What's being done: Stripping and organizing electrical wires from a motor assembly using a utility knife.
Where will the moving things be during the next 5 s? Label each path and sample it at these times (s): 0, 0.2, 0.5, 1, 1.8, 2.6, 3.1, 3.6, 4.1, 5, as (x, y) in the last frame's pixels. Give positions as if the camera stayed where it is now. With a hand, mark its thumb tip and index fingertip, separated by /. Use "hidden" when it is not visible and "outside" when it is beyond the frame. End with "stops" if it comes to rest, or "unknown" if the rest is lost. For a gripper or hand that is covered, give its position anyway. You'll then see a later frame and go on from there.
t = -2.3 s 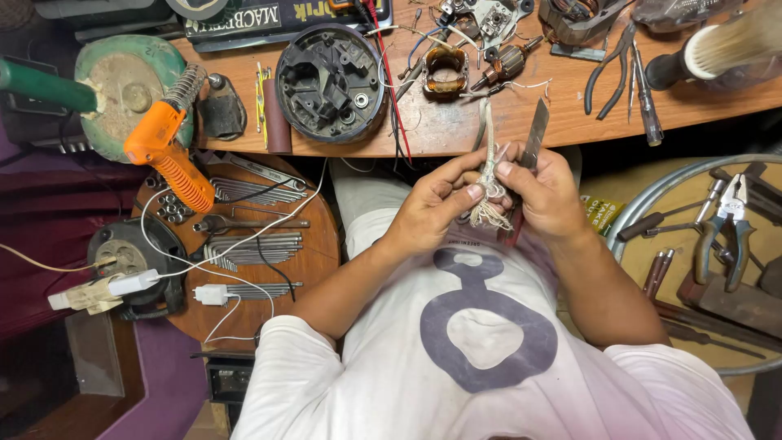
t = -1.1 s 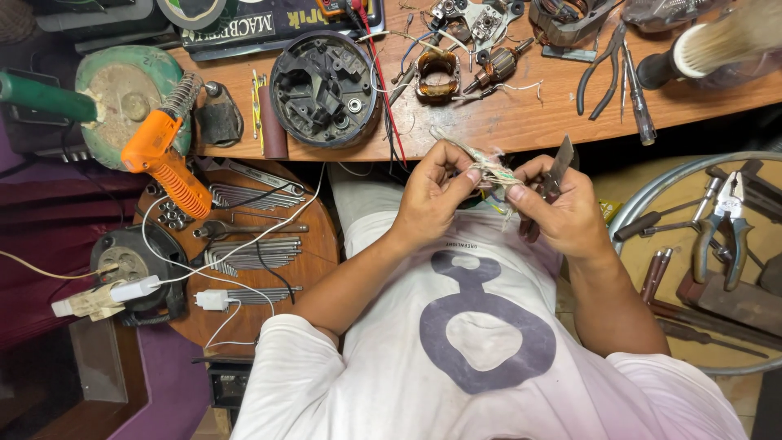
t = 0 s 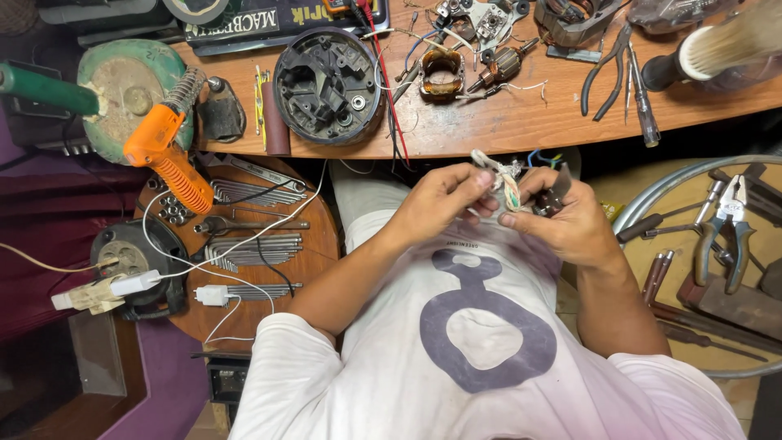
red-handled utility knife: (549, 200) (524, 209) (573, 180) (572, 182) (541, 184) (519, 174) (545, 169) (571, 173) (561, 169) (544, 127)
frayed cable with colored wires: (506, 181) (486, 175) (491, 175) (492, 161) (491, 168) (493, 161) (504, 169) (520, 182) (507, 175) (478, 167)
left hand: (489, 178)/(495, 191) (485, 184)/(485, 172) (488, 190)/(489, 172) (482, 192)/(480, 155) (482, 197)/(486, 156) (479, 181)/(493, 154) (472, 191)/(488, 168) (471, 224)/(474, 179) (486, 188)/(492, 181) (464, 191)/(471, 180)
right hand: (503, 218)/(517, 205) (484, 220)/(499, 210) (520, 182)/(531, 175) (517, 196)/(531, 158) (492, 197)/(502, 179) (492, 169)/(509, 171) (513, 162)/(516, 166) (532, 176)/(543, 177) (526, 164)/(527, 160) (520, 149)/(519, 119)

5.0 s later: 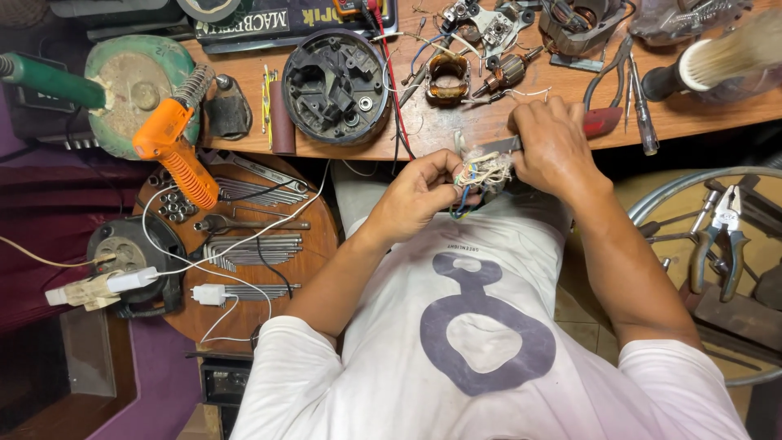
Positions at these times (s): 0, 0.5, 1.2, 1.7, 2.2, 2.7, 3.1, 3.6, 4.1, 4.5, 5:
frayed cable with colored wires: (479, 171) (478, 155) (518, 145) (524, 133) (524, 137) (497, 166) (501, 185) (490, 175) (497, 174) (500, 183) (482, 178)
left hand: (465, 194)/(472, 184) (479, 178)/(480, 164) (463, 176)/(478, 163) (485, 201)/(491, 186) (493, 200)/(494, 189) (481, 160)/(487, 153) (491, 193)/(496, 172) (477, 165)/(480, 157) (488, 175)/(491, 166) (489, 183)/(494, 171) (475, 183)/(471, 175)
right hand: (519, 156)/(519, 126) (528, 157)/(531, 165) (559, 140)/(548, 149) (548, 146)/(538, 147) (540, 152)/(533, 152) (493, 199)/(494, 193) (515, 177)/(516, 171) (516, 285)/(507, 297) (501, 186)/(518, 152) (521, 181)/(528, 154) (508, 253)/(503, 244)

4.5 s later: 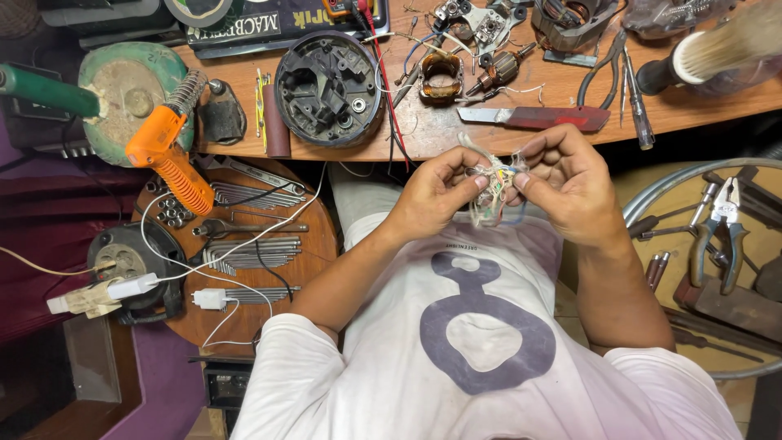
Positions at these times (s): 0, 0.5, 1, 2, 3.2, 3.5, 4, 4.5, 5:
frayed cable with colored wires: (497, 180) (479, 174) (486, 183) (488, 180) (487, 182) (484, 183) (491, 178) stops
left hand: (486, 179)/(491, 168) (473, 179)/(468, 172) (482, 190)/(476, 183) (487, 184)/(479, 183) (488, 188)/(480, 188) (471, 182)/(463, 172) (480, 185)/(475, 175) (471, 171)/(468, 170) (468, 170)/(468, 141)
right hand: (518, 177)/(526, 150) (505, 250)/(500, 240) (507, 186)/(504, 170) (500, 184)/(495, 181) (494, 188)/(493, 186) (497, 196)/(506, 195) (504, 189)/(512, 183) (506, 197)/(513, 183) (510, 190)/(520, 177)

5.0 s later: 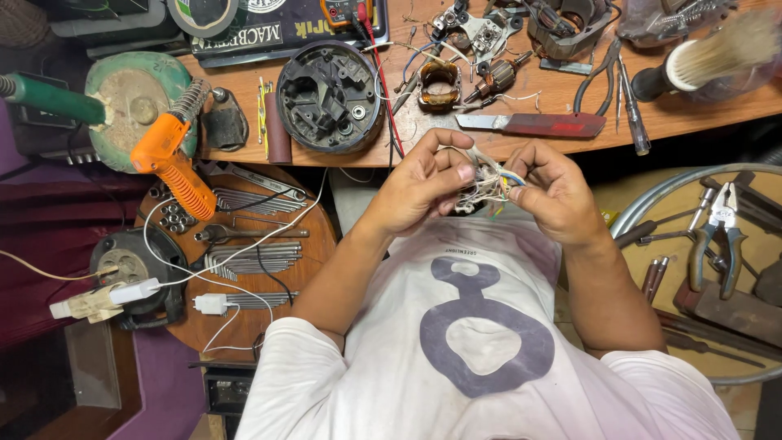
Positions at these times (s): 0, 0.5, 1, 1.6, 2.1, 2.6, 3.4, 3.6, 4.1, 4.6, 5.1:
frayed cable with colored wires: (487, 181) (506, 171) (495, 179) (507, 175) (503, 179) (506, 180) (514, 162) (512, 165) (507, 160) (516, 167) (500, 180)
left hand: (467, 172)/(467, 144) (453, 152)/(452, 145) (489, 194)/(481, 189) (465, 172)/(476, 164) (489, 191)/(491, 186) (479, 184)/(479, 190) (494, 187)/(497, 171) (496, 189)/(499, 169) (462, 169)/(453, 161) (498, 176)/(496, 164) (486, 182)/(491, 180)
right hand: (510, 192)/(519, 180) (519, 187)/(531, 175) (511, 188)/(517, 182) (530, 170)/(541, 150) (517, 182)/(527, 169) (523, 185)/(539, 169) (532, 163)/(545, 160) (508, 181)/(536, 159) (532, 175)/(549, 161) (544, 175)/(559, 166) (533, 205)/(545, 188)

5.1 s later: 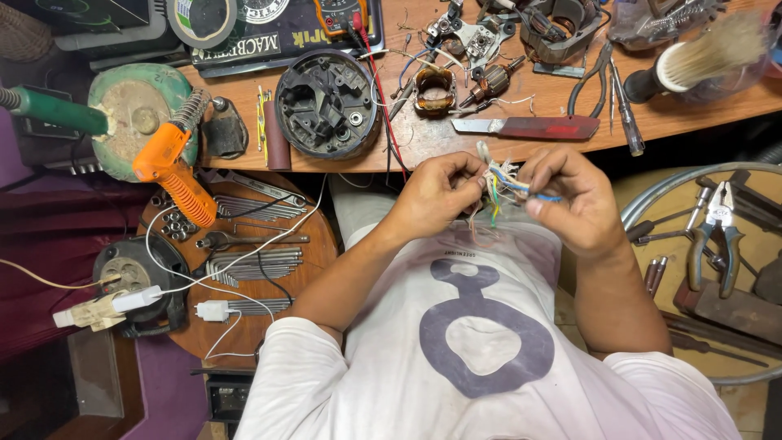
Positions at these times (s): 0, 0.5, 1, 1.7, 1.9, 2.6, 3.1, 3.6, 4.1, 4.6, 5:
left hand: (482, 185)/(488, 183) (483, 169)/(486, 164) (487, 175)/(495, 164) (489, 186)/(489, 168) (486, 189)/(485, 170) (468, 174)/(478, 163) (475, 178)/(481, 164) (458, 166)/(473, 156) (484, 184)/(485, 182) (471, 173)/(464, 177) (498, 196)/(484, 167)
right hand: (528, 206)/(540, 190) (531, 178)/(531, 172) (504, 166)/(505, 160) (520, 165)/(519, 169) (533, 151)/(538, 138) (538, 149)/(545, 133) (495, 174)/(494, 142) (499, 176)/(517, 164) (491, 183)/(513, 159) (487, 187)/(514, 172) (491, 189)/(510, 170)

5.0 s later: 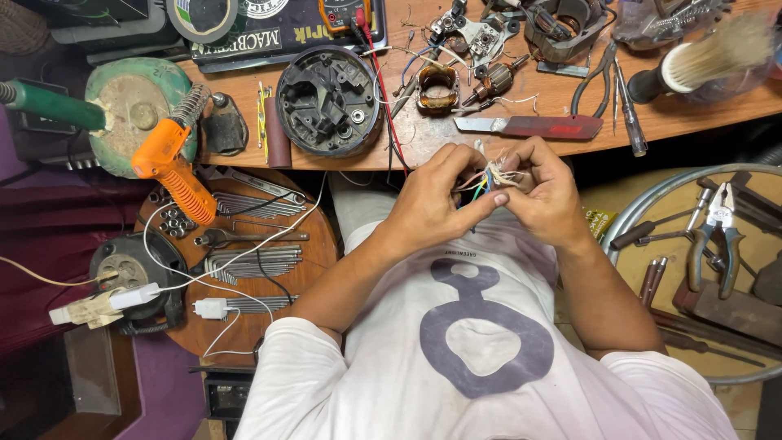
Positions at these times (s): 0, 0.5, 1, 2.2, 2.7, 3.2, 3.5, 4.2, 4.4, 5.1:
frayed cable with colored wires: (491, 175) (489, 169) (494, 175) (498, 167) (492, 160) stops
left hand: (499, 196)/(485, 167) (471, 175)/(479, 167) (487, 187)/(484, 181) (482, 185)/(485, 179) (477, 177)/(476, 176) (481, 177)/(479, 176) (481, 179)/(478, 178) (484, 178)/(482, 179) (482, 171)/(479, 172) (481, 170)/(480, 170)
right hand: (492, 189)/(511, 170) (505, 174)/(517, 159) (505, 177)/(513, 158) (506, 180)/(511, 161) (528, 173)/(532, 156) (521, 196)/(518, 174) (540, 159)/(514, 164) (498, 163)/(507, 161) (513, 198)/(517, 194) (502, 208)/(513, 195)

